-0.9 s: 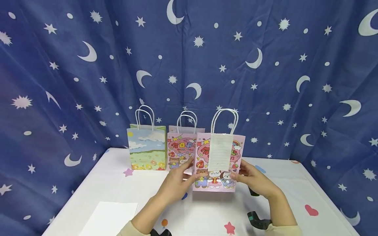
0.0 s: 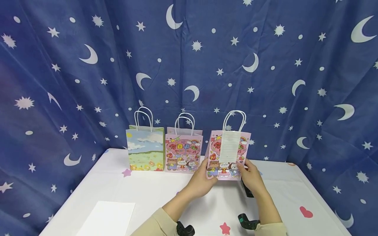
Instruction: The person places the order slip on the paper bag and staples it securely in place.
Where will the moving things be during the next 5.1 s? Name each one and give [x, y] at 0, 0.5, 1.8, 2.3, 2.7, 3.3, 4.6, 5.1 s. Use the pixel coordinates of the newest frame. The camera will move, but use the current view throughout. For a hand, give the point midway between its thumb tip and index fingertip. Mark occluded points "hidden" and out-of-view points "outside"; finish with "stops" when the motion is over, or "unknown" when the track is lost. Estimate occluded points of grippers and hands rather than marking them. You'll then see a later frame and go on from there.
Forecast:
pink cartoon paper bag: [183, 152] [183, 152] [183, 152] [183, 152] [183, 152] [183, 153] [196, 183] [201, 185]
left hand: [212, 167] [210, 167] [179, 162] [167, 158] [167, 158] [166, 158] [181, 179] [185, 186]
right hand: [237, 160] [234, 164] [220, 159] [199, 167] [195, 166] [195, 165] [209, 179] [217, 181]

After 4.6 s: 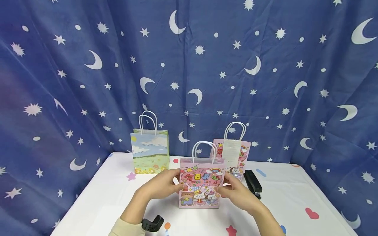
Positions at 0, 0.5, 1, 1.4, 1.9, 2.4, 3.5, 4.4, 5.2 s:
left hand: [186, 182] [191, 189] [189, 174] [195, 174] [197, 177] [194, 178] [181, 183] [128, 215] [125, 216]
right hand: [214, 181] [222, 183] [226, 175] [222, 174] [219, 177] stops

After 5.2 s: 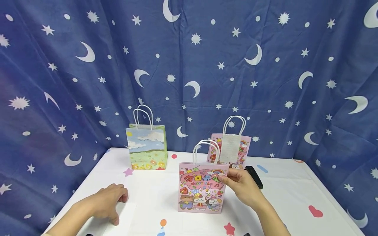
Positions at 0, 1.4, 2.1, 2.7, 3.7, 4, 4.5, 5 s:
white order slip: [123, 216] [162, 192] [188, 183] [198, 184] [206, 181] stops
left hand: [120, 213] [156, 183] [179, 173] [191, 167] [197, 171] stops

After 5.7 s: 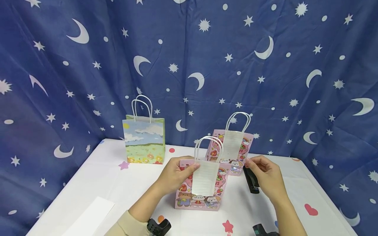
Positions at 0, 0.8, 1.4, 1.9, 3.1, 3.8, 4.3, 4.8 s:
white order slip: [206, 178] [205, 178] [205, 178] [204, 178] [205, 179] [208, 179] [211, 182] [211, 185]
black stapler: [252, 179] [252, 177] [252, 177] [259, 168] [261, 156] [248, 168] [245, 169] [238, 172]
left hand: [200, 165] [200, 166] [200, 166] [200, 165] [200, 166] [202, 166] [206, 169] [209, 173]
right hand: [245, 161] [256, 172] [254, 172] [262, 165] [256, 157] [239, 169] [235, 171] [230, 172]

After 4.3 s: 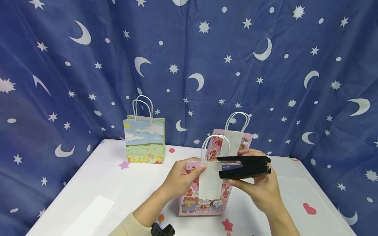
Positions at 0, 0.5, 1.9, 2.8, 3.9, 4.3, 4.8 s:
pink cartoon paper bag: [206, 189] [206, 189] [213, 194] stops
white order slip: [210, 181] [211, 183] [216, 189] stops
black stapler: [244, 167] [237, 170] [232, 173] [227, 174] [225, 171] stops
left hand: [206, 168] [209, 172] [214, 175] [215, 174] [217, 183] stops
right hand: [235, 169] [229, 171] [235, 169] [222, 175] [220, 174] stops

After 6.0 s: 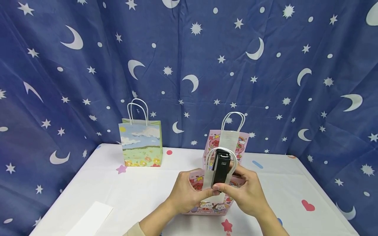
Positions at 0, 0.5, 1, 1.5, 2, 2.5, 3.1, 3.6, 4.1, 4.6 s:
left hand: [217, 183] [216, 182] [216, 182] [217, 182] [217, 183] [214, 182] [208, 176] [211, 176] [210, 177] [213, 181]

